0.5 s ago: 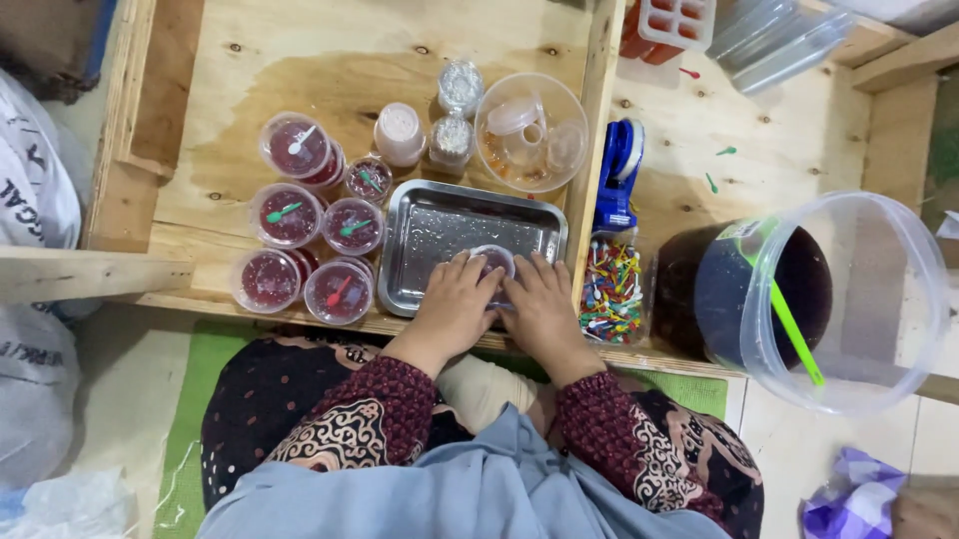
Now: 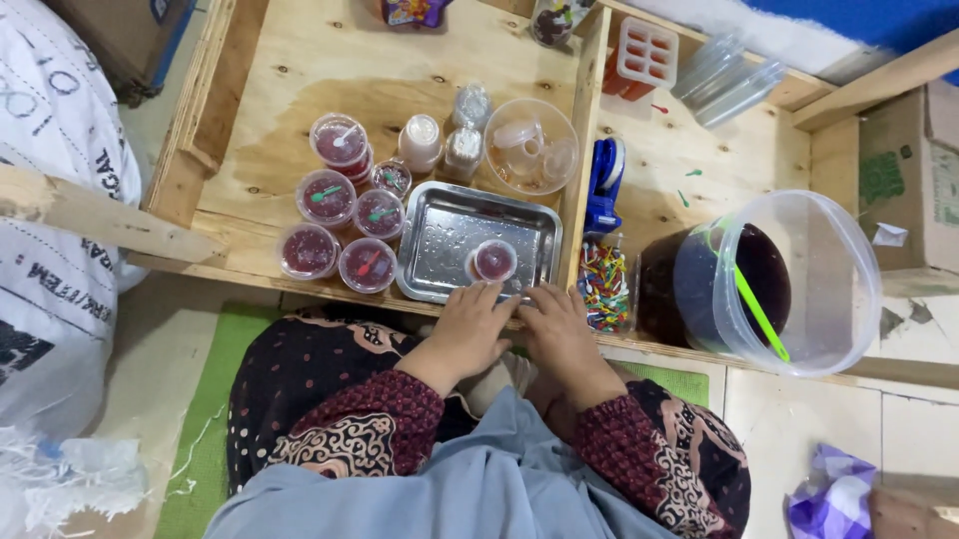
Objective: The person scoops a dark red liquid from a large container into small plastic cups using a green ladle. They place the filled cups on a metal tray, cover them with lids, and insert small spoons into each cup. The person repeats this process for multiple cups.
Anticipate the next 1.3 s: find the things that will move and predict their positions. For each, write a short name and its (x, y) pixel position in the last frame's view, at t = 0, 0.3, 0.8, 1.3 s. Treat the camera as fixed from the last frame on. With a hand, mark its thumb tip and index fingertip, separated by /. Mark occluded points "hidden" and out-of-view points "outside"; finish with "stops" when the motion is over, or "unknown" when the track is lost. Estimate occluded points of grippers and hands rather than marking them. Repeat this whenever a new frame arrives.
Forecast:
left hand: (511, 342)/(518, 297) (513, 365)/(518, 321) (592, 357)/(596, 331) (598, 351)/(589, 317)
right hand: (523, 333)/(519, 313) (629, 340)/(628, 317) (614, 317)/(614, 308) (593, 290)/(593, 282)

